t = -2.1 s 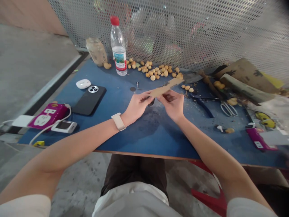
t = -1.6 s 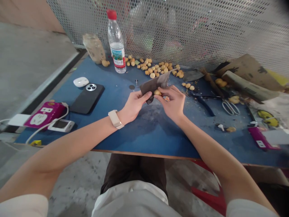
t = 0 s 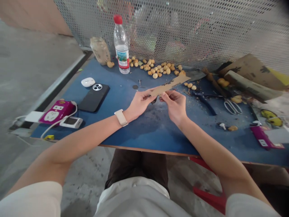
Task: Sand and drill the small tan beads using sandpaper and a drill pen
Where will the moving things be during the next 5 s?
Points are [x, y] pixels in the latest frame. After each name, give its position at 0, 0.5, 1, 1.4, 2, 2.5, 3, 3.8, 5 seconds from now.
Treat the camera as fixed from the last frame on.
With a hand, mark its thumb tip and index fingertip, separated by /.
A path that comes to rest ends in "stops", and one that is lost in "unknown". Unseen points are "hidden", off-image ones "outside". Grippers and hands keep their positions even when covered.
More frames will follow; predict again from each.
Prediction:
sandpaper sheet, dark with tan printed back: [168, 86] [159, 85] [158, 84] [168, 86] [157, 82] [154, 83] [161, 83] [155, 81] [141, 71]
small tan bead with a hole: [161, 95] [160, 93] [159, 91] [159, 91] [158, 91] [156, 90] [157, 90] hidden [165, 88]
left hand: [162, 94]/[158, 100] [160, 91]/[155, 99] [159, 93]/[156, 98] [161, 92]/[157, 97] [157, 88]/[154, 95] [154, 89]/[152, 93] [156, 90]/[152, 96] [156, 92]/[153, 94] [150, 86]/[144, 84]
right hand: [159, 92]/[159, 95] [156, 93]/[158, 92] [157, 96]/[155, 96] [157, 90]/[157, 94] [154, 92]/[155, 89] [155, 92]/[151, 91] [152, 90]/[154, 90] [156, 96]/[151, 95] [163, 90]/[162, 83]

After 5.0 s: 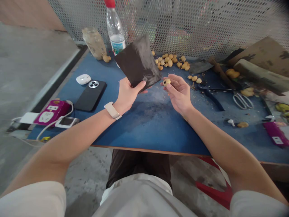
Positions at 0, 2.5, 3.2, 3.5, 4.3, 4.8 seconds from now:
sandpaper sheet, dark with tan printed back: [139, 63] [151, 82] [150, 82] [143, 70] [140, 71] [150, 82]
small tan bead with a hole: [167, 82] [166, 90] [166, 91] [165, 91] [162, 89] [157, 93]
right hand: [165, 84]/[163, 76] [159, 80]/[164, 91] [163, 83]/[164, 92] [158, 86]/[161, 86] [158, 88]/[161, 86] [153, 93]/[156, 90]

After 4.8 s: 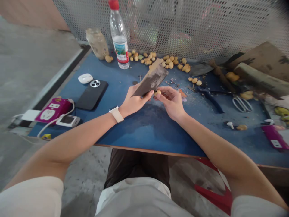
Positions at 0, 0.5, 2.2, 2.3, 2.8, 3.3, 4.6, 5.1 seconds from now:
sandpaper sheet, dark with tan printed back: [151, 82] [161, 91] hidden [162, 78] [157, 76] [164, 78] [166, 82] [171, 87]
small tan bead with a hole: [158, 93] hidden [161, 91] [163, 90] [161, 92] [163, 91] hidden hidden
right hand: [154, 93]/[157, 90] [154, 95]/[156, 94] [154, 94]/[159, 93] [155, 92]/[161, 90] [154, 97]/[162, 94] stops

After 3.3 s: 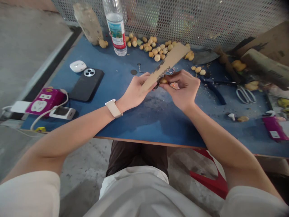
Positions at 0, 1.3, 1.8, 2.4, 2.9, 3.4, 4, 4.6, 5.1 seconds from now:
sandpaper sheet, dark with tan printed back: [165, 66] [167, 71] [172, 76] [170, 68] [157, 63] [162, 63] [150, 51] [148, 51] [152, 53]
small tan bead with a hole: [164, 81] hidden hidden hidden [163, 82] [165, 81] [166, 76] [166, 75] [162, 78]
left hand: [163, 81]/[152, 89] [161, 83]/[152, 89] [163, 87]/[155, 90] [162, 85]/[154, 90] [161, 80]/[155, 85] [164, 80]/[156, 88] [158, 74]/[157, 78] [157, 75]/[155, 79] [151, 74]/[150, 80]
right hand: [157, 84]/[164, 83] [157, 84]/[164, 83] [160, 82]/[163, 83] [162, 80]/[166, 81] [156, 88]/[163, 88] [157, 84]/[163, 83] [161, 77]/[165, 75] [163, 77]/[163, 71] [163, 81]/[163, 75]

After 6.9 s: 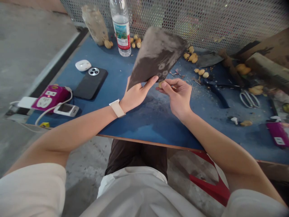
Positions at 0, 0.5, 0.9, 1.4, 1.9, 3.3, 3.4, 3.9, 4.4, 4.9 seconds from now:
sandpaper sheet, dark with tan printed back: [156, 57] [165, 63] [155, 56] [153, 66] [158, 81] [156, 106] [156, 106] [156, 99] [168, 102] [158, 109]
small tan bead with a hole: [161, 85] [162, 87] [163, 86] [164, 85] [171, 78] [162, 83] [160, 84] [165, 79] [165, 78] [163, 85]
left hand: [158, 78]/[159, 80] [160, 77]/[156, 82] [155, 73]/[151, 82] [151, 79]/[152, 66] [153, 84]/[155, 80] [156, 88]/[156, 90] [156, 87]/[156, 89] [161, 76]/[162, 83] [167, 80]/[154, 84] [166, 92]/[154, 93]
right hand: [161, 82]/[163, 84] [162, 79]/[163, 86] [160, 83]/[165, 84] [156, 89]/[162, 84] [162, 82]/[170, 76] [160, 87]/[159, 85] [161, 87]/[159, 84] [160, 83]/[166, 84] [163, 85]/[165, 78] [163, 87]/[160, 84]

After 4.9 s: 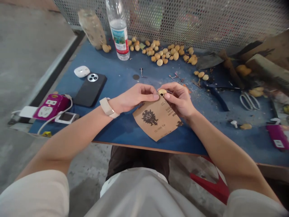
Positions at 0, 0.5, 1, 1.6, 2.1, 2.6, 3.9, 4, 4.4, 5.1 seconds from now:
sandpaper sheet, dark with tan printed back: [157, 117] [152, 117] [152, 116] [153, 117] [154, 117] [155, 118] [150, 119] [152, 118] [158, 118] [150, 82]
small tan bead with a hole: [162, 93] [159, 91] [159, 90] [159, 90] [159, 90] [160, 93] [162, 98] [163, 97] [163, 95] [175, 78]
left hand: [165, 101]/[154, 100] [164, 96]/[153, 99] [165, 94]/[153, 99] [167, 96]/[153, 99] [168, 96]/[154, 100] [169, 99]/[153, 100] [168, 101]/[152, 98] [168, 99]/[152, 97] [168, 94]/[149, 95] [150, 68]/[145, 65]
right hand: [162, 96]/[159, 91] [157, 95]/[158, 89] [158, 95]/[157, 86] [159, 95]/[157, 89] [159, 95]/[158, 89] [158, 96]/[157, 90] [161, 102]/[158, 96] [162, 102]/[159, 94] [163, 97]/[160, 92] [174, 81]/[175, 76]

